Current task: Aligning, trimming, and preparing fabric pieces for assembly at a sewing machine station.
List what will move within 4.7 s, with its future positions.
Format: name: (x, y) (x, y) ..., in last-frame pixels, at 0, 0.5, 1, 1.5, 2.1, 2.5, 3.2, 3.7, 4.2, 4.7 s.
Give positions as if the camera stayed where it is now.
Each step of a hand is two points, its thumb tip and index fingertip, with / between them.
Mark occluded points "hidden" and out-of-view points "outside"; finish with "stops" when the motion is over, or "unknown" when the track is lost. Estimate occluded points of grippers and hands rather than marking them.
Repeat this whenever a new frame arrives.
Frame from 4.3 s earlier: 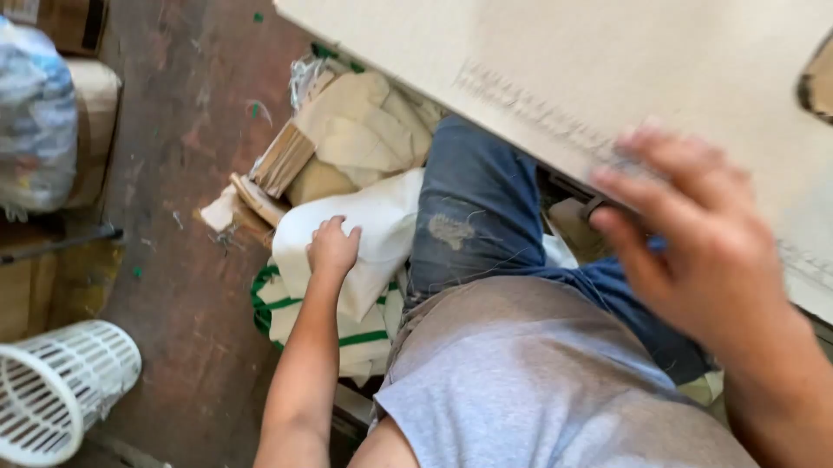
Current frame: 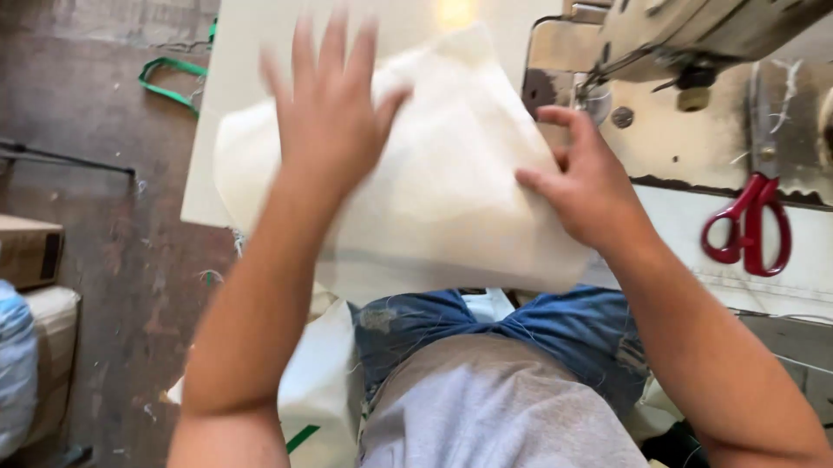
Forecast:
large cream fabric panel: (423, 175) (408, 147) (327, 79) (399, 133) (393, 271) (386, 156) (422, 189) (397, 184) (485, 250) (495, 240)
right hand: (517, 173)/(538, 118) (366, 264)/(352, 206) (608, 281)/(638, 240) (511, 243)/(533, 173) (586, 202)/(568, 205) (513, 233)/(504, 215) (528, 272)/(540, 231) (572, 277)/(598, 243) (561, 261)/(549, 250) (562, 241)/(557, 230)

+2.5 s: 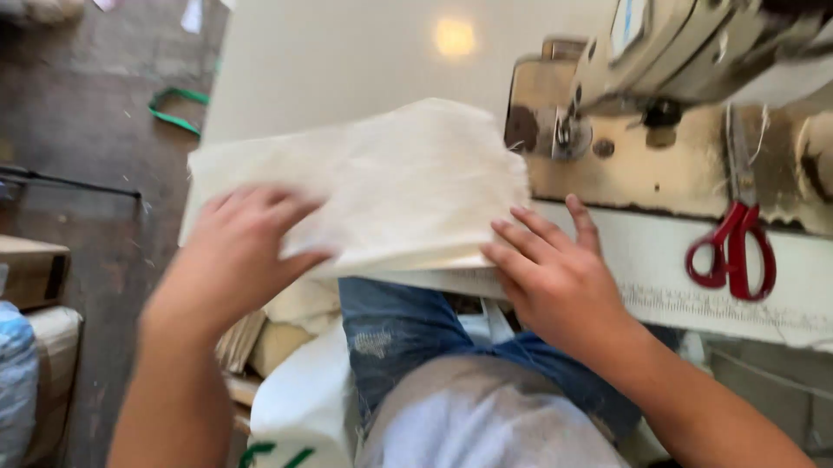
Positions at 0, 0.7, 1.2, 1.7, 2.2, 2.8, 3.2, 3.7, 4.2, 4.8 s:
large cream fabric panel: (371, 192) (407, 222) (384, 216) (467, 284) (476, 275) (481, 259) (485, 265) (486, 262) (491, 259) (516, 268)
left hand: (339, 259)/(319, 203) (480, 167)/(478, 156) (487, 206)/(490, 206) (458, 289)/(414, 274) (424, 257)/(381, 284) (409, 239)/(408, 233) (417, 238)/(400, 256) (417, 236)/(413, 244) (425, 242)/(410, 247) (441, 244)/(426, 241)
right hand: (494, 267)/(486, 249) (512, 303)/(524, 262) (554, 309)/(582, 275) (543, 294)/(531, 282) (545, 273)/(540, 262) (575, 265)/(576, 244) (580, 262)/(576, 253) (588, 261)/(589, 248) (593, 257)/(589, 249) (614, 264)/(627, 245)

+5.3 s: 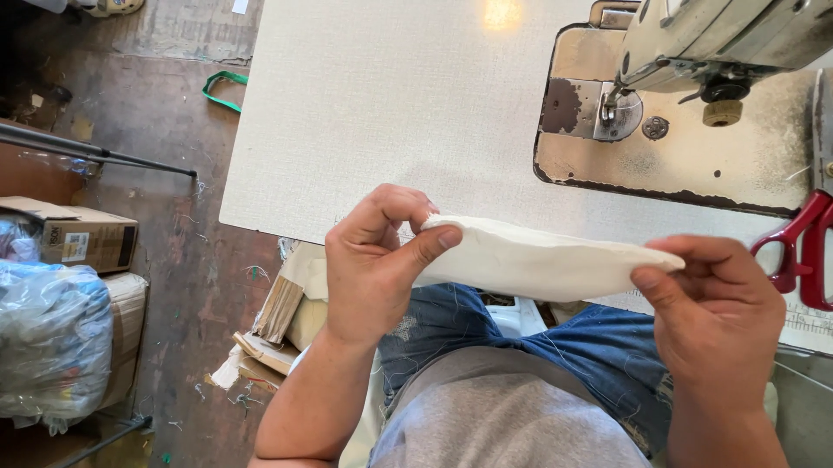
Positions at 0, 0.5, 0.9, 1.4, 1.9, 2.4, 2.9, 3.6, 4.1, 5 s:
large cream fabric panel: (540, 260) (535, 252) (493, 220) (526, 233) (520, 225) (520, 225) (521, 226) (678, 439) (691, 368) (697, 366)
red-handled scissors: (815, 218) (815, 218) (815, 218) outside (760, 353) (682, 356) outside outside stops
left hand: (456, 232)/(426, 230) (440, 220)/(429, 215) (587, 245)/(590, 177) (627, 256)/(618, 258) (616, 254)/(617, 255) (616, 255)/(617, 253) (634, 291)/(614, 284) (655, 411)/(651, 409) (655, 405)/(646, 395) (595, 420)/(556, 368)
right hand: (640, 265)/(668, 241) (654, 256)/(672, 238) (611, 247)/(625, 233) (775, 255)/(827, 234) (718, 417)/(761, 426) (637, 417)/(708, 406) (791, 277)/outside (585, 402)/(525, 358) (726, 294)/(710, 261) outside/(804, 344)

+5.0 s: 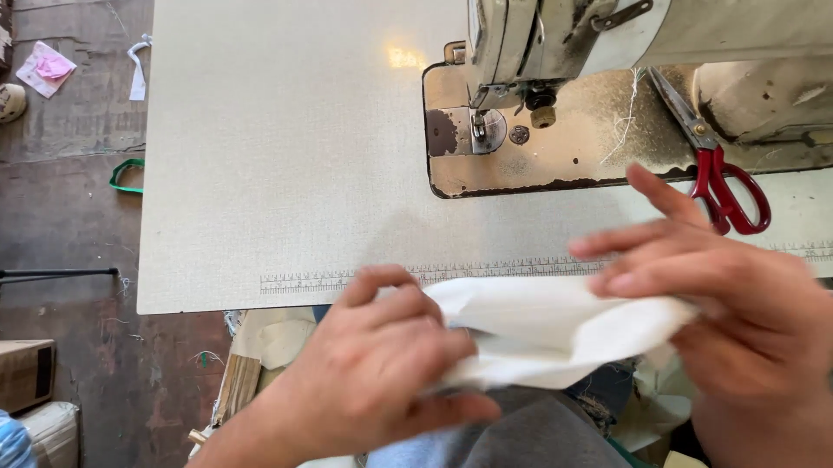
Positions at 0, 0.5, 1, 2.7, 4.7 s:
large cream fabric panel: (547, 331) (535, 378) (465, 243) (412, 223) (400, 220)
left hand: (482, 403)/(447, 367) outside/(309, 461) (409, 234)/(372, 168) (286, 151)/(233, 110) unknown
right hand: (651, 315)/(614, 291) (687, 314)/(666, 283) (528, 225)/(547, 168) (520, 258)/(515, 192) outside

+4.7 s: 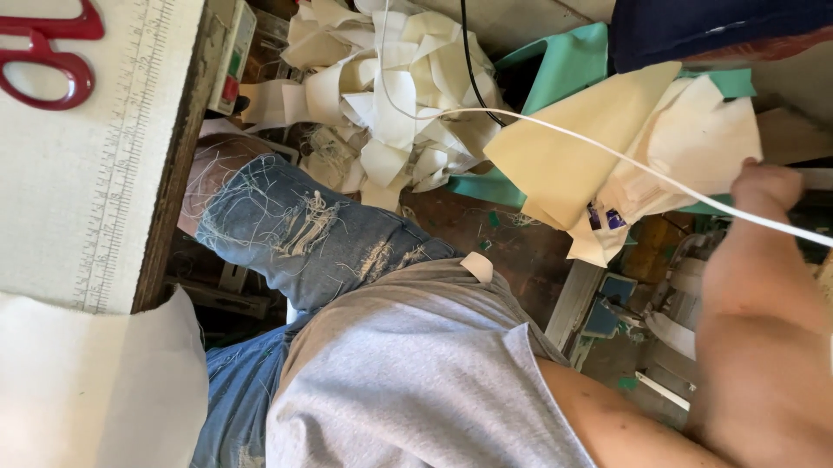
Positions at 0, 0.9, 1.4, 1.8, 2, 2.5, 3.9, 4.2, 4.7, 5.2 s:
small cream fabric piece: (703, 140) outside outside outside outside outside outside outside outside outside
right hand: (753, 183)/(751, 169) (252, 448)/outside outside outside outside outside outside outside outside outside

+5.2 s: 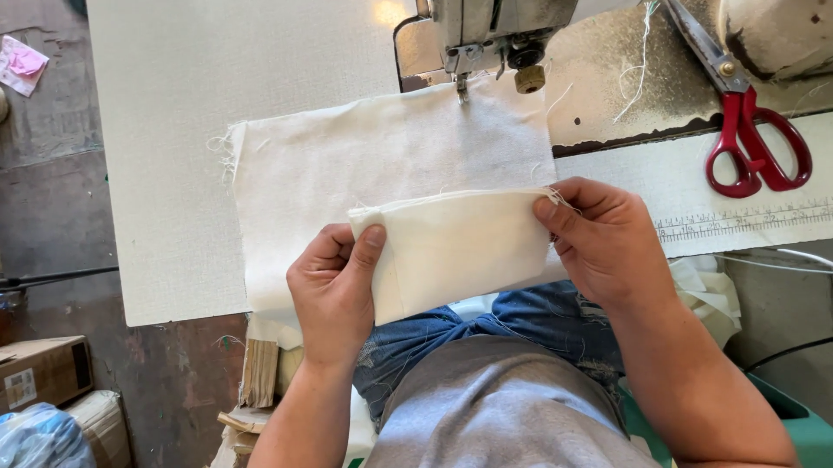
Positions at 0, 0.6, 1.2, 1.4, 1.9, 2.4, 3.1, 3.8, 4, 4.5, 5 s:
small cream fabric piece: (456, 250) (487, 209) (484, 240) (478, 238) (464, 240) (508, 275) (462, 259) (458, 288) (459, 288) (382, 364) (419, 345)
red-handled scissors: (738, 99) (738, 99) (738, 99) (738, 99) (738, 99) (738, 99) (750, 178) (597, 282) (597, 278) (701, 123) (694, 89)
left hand: (373, 232)/(376, 243) (494, 230)/(461, 165) (466, 192)/(470, 193) (442, 191)/(445, 194) (411, 193)/(418, 189) (517, 245)/(514, 245) (483, 188)/(484, 186) (478, 223)/(479, 227) (475, 225)/(477, 218) (345, 372)/(308, 404) (374, 423)/(351, 373)
right hand: (540, 205)/(537, 204) (513, 217)/(518, 207) (535, 226)/(544, 202) (534, 225)/(541, 203) (536, 207)/(554, 168) (564, 229)/(577, 195) (732, 217)/(751, 215) (585, 354)/(641, 315) (588, 347)/(642, 313) (672, 177)/(709, 161) (477, 350)/(471, 344)

